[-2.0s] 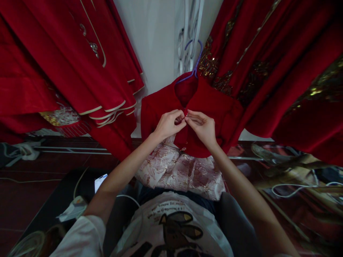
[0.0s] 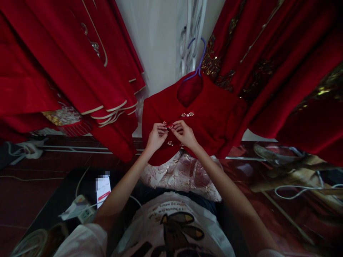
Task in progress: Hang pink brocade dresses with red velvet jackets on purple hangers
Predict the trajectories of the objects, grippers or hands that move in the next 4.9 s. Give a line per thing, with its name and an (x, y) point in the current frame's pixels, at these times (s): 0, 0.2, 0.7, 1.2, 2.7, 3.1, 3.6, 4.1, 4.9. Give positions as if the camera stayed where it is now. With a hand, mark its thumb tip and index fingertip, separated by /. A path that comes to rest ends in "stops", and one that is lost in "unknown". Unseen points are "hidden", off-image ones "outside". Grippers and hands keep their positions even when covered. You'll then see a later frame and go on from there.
left hand: (167, 133)/(163, 126) (167, 133)/(163, 127) (167, 132)/(165, 126) (168, 129)/(168, 125) (171, 151)/(171, 147) (171, 150)/(171, 147) stops
right hand: (173, 129)/(174, 126) (171, 129)/(173, 127) (170, 128)/(172, 127) (170, 127)/(172, 126) (177, 151)/(179, 148) (173, 148)/(176, 147) (174, 148)/(175, 146) (175, 148)/(173, 146) (175, 146)/(172, 144)

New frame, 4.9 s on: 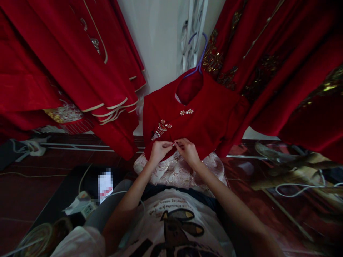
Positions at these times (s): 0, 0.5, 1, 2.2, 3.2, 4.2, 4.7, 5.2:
red velvet jacket: (191, 117) (192, 117) (192, 117) (194, 118) (199, 118) (200, 95) (160, 140) (160, 140)
pink brocade dress: (180, 172) (180, 172) (180, 172) (180, 172) (180, 172) (180, 172) (186, 150) (184, 151)
purple hanger: (198, 69) (198, 69) (198, 69) (198, 69) (198, 69) (198, 69) (199, 78) (196, 80)
left hand: (172, 146)/(173, 144) (165, 142)/(166, 142) (173, 146)/(173, 145) (172, 125)/(173, 124) (191, 113)/(189, 112) (153, 98)/(153, 97) (161, 93)/(162, 95) (152, 110)/(151, 117)
right hand: (176, 144)/(173, 142) (188, 134)/(187, 133) (178, 147)/(177, 145) (186, 150)/(187, 148) (197, 111)/(196, 106) (243, 89)/(249, 93) (239, 98)/(237, 99) (249, 114)/(248, 115)

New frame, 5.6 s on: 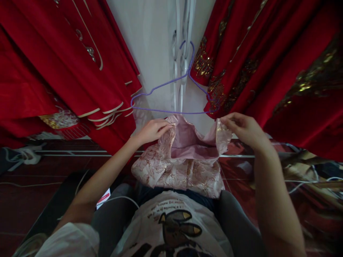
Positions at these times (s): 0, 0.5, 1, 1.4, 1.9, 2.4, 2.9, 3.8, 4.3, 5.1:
red velvet jacket: (147, 146) (147, 146) (147, 146) (147, 146) (147, 146) (147, 146) (147, 146) (147, 146) (147, 146) (148, 117)
pink brocade dress: (181, 161) (182, 158) (182, 157) (181, 156) (181, 155) (182, 153) stops
left hand: (170, 127)/(171, 129) (169, 121)/(168, 121) (166, 121)/(165, 120) (164, 120)/(162, 120) (168, 120)/(166, 122) (143, 108)/(147, 114) (136, 109)/(139, 111) (135, 104)/(139, 106) (139, 106)/(147, 109) (154, 79)/(151, 83)
right hand: (222, 120)/(222, 122) (241, 117)/(240, 119) (257, 114)/(255, 113) (259, 112)/(257, 111) (245, 97)/(243, 98) (229, 93)/(228, 97) (229, 92)/(229, 97) (230, 91)/(230, 96) (226, 93)/(224, 100) (225, 93)/(229, 100)

